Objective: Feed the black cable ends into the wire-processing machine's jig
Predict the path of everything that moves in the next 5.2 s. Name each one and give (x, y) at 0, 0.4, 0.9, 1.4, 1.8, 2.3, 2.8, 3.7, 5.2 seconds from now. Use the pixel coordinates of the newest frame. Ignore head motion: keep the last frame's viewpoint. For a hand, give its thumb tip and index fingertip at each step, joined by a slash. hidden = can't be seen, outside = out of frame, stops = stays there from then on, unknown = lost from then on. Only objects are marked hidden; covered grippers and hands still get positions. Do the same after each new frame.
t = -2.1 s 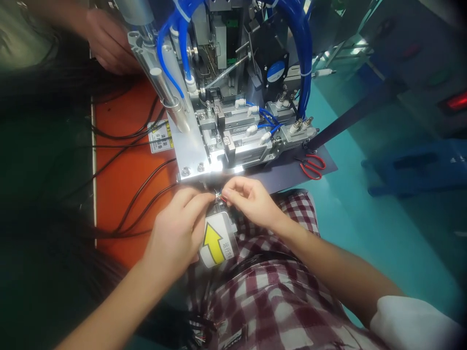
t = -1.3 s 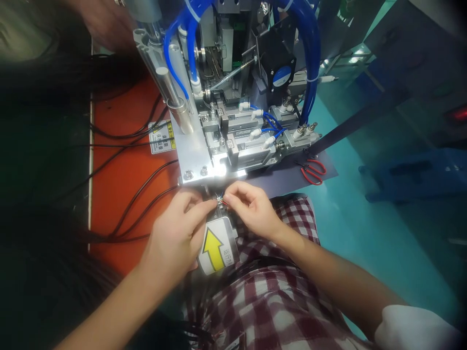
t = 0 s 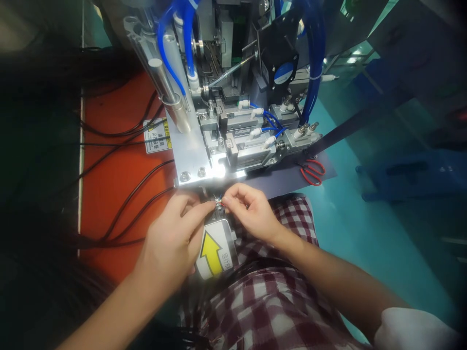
right hand: (222, 198)/(226, 205) (221, 198)/(226, 205) (225, 206)/(227, 210) (225, 203)/(229, 208) (228, 203)/(229, 208) (223, 198)/(227, 206) (222, 199)/(229, 206) (220, 196)/(223, 201) (232, 194)/(231, 201)

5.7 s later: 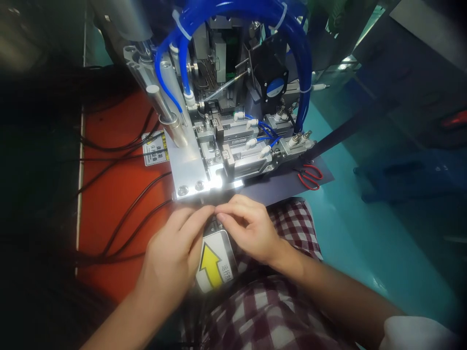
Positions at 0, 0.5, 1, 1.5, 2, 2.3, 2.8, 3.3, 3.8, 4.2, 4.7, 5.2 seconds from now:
right hand: (220, 215)/(209, 216) (228, 213)/(211, 213) (222, 211)/(226, 216) (225, 215)/(225, 216) (223, 214)/(225, 217) (222, 212)/(227, 216) (223, 213)/(224, 217) (226, 212)/(225, 215) (222, 214)/(225, 217) (222, 211)/(223, 214) (219, 209)/(226, 217) (221, 210)/(229, 216)

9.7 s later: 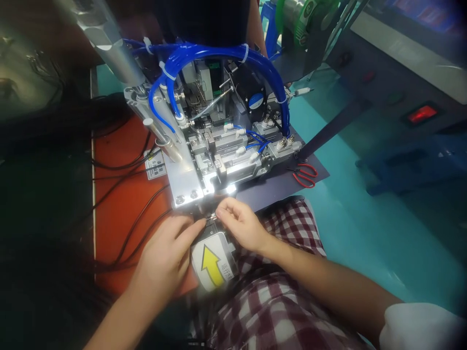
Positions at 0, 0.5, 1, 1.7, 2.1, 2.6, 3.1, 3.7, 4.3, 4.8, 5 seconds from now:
black cable with stripped end: (209, 220) (209, 220) (208, 218) (184, 234) (180, 233) (168, 207) (174, 208) (141, 234) stops
black cable with stripped end: hidden hidden hidden hidden hidden hidden hidden (164, 314) (229, 251) (215, 240) (212, 240)
left hand: (187, 233)/(206, 224) (187, 234)/(205, 221) (182, 237)/(203, 222) (173, 244)/(177, 235) (157, 252)/(175, 238) (150, 218)/(168, 213) (160, 220)/(173, 215) (133, 309)/(146, 307) (226, 263)/(226, 267) (218, 244)/(217, 235) (216, 244)/(214, 238)
right hand: (216, 210)/(221, 220) (217, 210)/(223, 218) (219, 210)/(223, 221) (216, 211)/(222, 220) (224, 210)/(226, 221) (251, 244)/(255, 254) outside outside/(201, 337) (241, 262)/(240, 245) (217, 252)/(225, 244) (214, 250)/(223, 242)

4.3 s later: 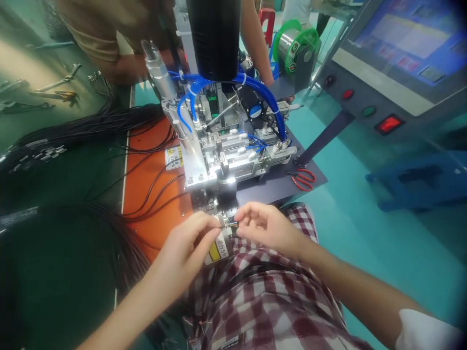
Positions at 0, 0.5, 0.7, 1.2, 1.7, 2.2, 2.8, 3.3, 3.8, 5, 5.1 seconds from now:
black cable with stripped end: (225, 225) (214, 214) (212, 215) (210, 216) (210, 215) (211, 215) (211, 219) (213, 220) (215, 226) (210, 218) (210, 218)
left hand: (221, 231)/(222, 237) (216, 215)/(216, 213) (215, 215)/(214, 215) (213, 215)/(211, 218) (211, 214)/(212, 217) (211, 216)/(213, 220) (215, 219)/(215, 220) (217, 222)/(216, 223) (222, 231)/(221, 227) (208, 218)/(205, 229) (209, 218)/(205, 228)
right hand: (233, 234)/(234, 223) (215, 221)/(222, 219) (213, 220)/(221, 218) (214, 215)/(218, 217) (212, 211)/(217, 218) (212, 209)/(220, 218) (216, 224)/(217, 230) (217, 218)/(224, 223) (222, 226)/(227, 231) (211, 213)/(215, 215) (208, 216)/(216, 216)

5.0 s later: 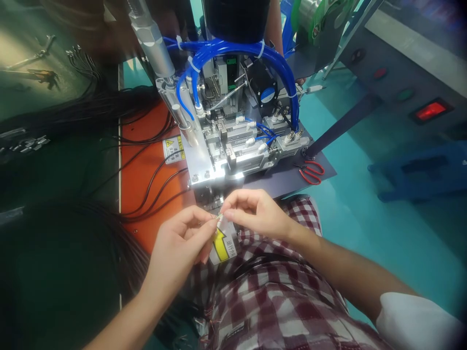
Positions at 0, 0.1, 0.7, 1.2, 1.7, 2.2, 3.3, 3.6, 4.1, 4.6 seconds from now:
black cable with stripped end: (218, 220) (219, 220) (216, 220) (217, 221) (219, 219) (216, 220) (219, 219) (218, 221) (218, 218) (223, 202)
left hand: (216, 219)/(212, 230) (216, 219)/(212, 229) (217, 218)/(212, 227) (218, 220)/(214, 230) (218, 220)/(214, 234) (216, 217)/(213, 230) (219, 220)/(214, 233) (221, 219)/(215, 233) (222, 218)/(216, 231) (215, 214)/(223, 208)
right hand: (220, 215)/(224, 216) (217, 219)/(224, 217) (217, 220)/(224, 223) (218, 219)/(225, 222) (222, 210)/(226, 216) (219, 218)/(227, 224) (221, 224)/(228, 230) (216, 232)/(228, 228) (220, 218)/(232, 226) (227, 195)/(239, 206)

